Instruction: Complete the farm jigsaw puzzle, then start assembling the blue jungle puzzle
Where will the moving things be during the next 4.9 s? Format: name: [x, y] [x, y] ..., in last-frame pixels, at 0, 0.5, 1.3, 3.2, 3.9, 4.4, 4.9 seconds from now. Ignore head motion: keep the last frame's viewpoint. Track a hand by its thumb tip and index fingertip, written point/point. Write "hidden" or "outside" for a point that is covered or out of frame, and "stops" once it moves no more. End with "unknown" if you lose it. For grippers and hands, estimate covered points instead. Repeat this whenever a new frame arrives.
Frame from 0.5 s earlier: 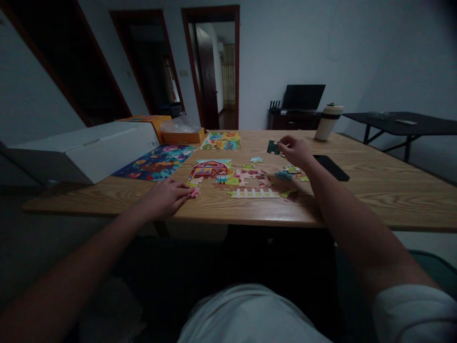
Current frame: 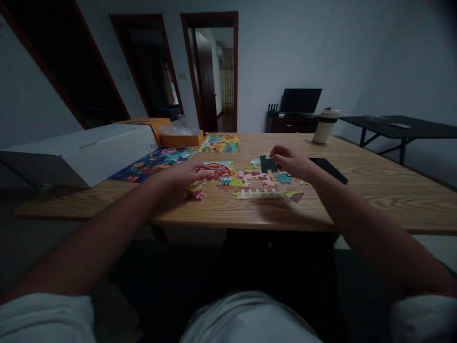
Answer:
pink pig puzzle piece: [198, 195] [198, 195] [198, 195] [199, 200] [199, 196] [209, 195] [209, 195]
blue-green puzzle piece: [268, 164] [289, 173] hidden hidden hidden hidden hidden
brown and yellow corner puzzle piece: [293, 195] [270, 176] [242, 154] [191, 199] [191, 196] stops
left hand: [207, 180]/[204, 178] [236, 183]/[233, 170] unknown
right hand: [272, 162]/[273, 164] [290, 168]/[287, 167] [239, 152]/[240, 148] [207, 208]/[204, 205] [208, 208]/[205, 203] [233, 172]/[226, 165] [295, 171]/[289, 167]

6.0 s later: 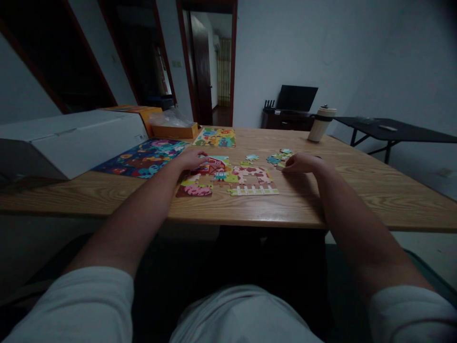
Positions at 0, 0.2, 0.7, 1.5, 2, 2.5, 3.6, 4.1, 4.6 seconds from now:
green and brown edge puzzle piece: [281, 168] [278, 165] [229, 185] [221, 187] [219, 190] stops
right hand: [280, 171]/[288, 173] [278, 171]/[280, 165] [232, 178]/[228, 172] [219, 192]/[223, 185] [221, 195]/[217, 191] [220, 196]/[217, 193] [222, 199]/[218, 194] [228, 196]/[226, 192] [229, 194]/[230, 192]

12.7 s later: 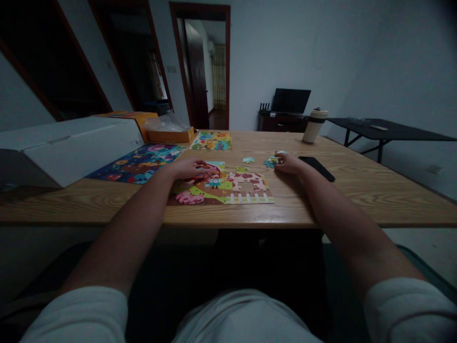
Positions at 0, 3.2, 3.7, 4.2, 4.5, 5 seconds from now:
cow-patterned puzzle piece: hidden hidden hidden [269, 161] [255, 157] [244, 164]
right hand: [276, 168]/[274, 156] [255, 187]/[257, 187] [277, 162]/[279, 159] [268, 159]/[269, 163] [263, 151]/[257, 152] [252, 162]/[248, 160]

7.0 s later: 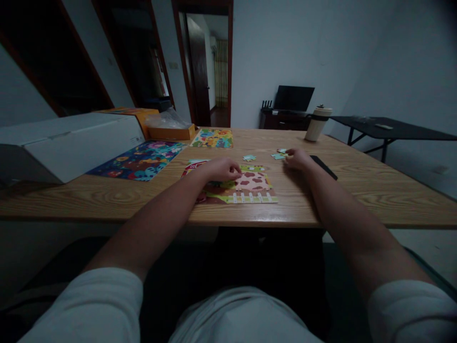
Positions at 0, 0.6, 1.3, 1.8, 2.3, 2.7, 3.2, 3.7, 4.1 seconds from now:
green puzzle piece: [283, 157] [284, 161] [284, 163] [275, 148] [245, 159] [244, 157] [238, 157] [234, 157] [228, 163]
left hand: [241, 177]/[240, 176] [234, 167]/[233, 167] [233, 168]/[232, 167] [232, 163]/[232, 157] [241, 163]/[243, 154] [241, 162]/[244, 152] [232, 161]/[236, 153] [228, 157]/[233, 149] [231, 158]/[233, 147]
right hand: [286, 159]/[285, 154] [283, 157]/[283, 156] [283, 166]/[283, 156] [273, 148]/[274, 136] [251, 159]/[249, 150] [249, 158]/[247, 152] [260, 153]/[257, 150] [258, 156]/[254, 155] [256, 159]/[254, 156]

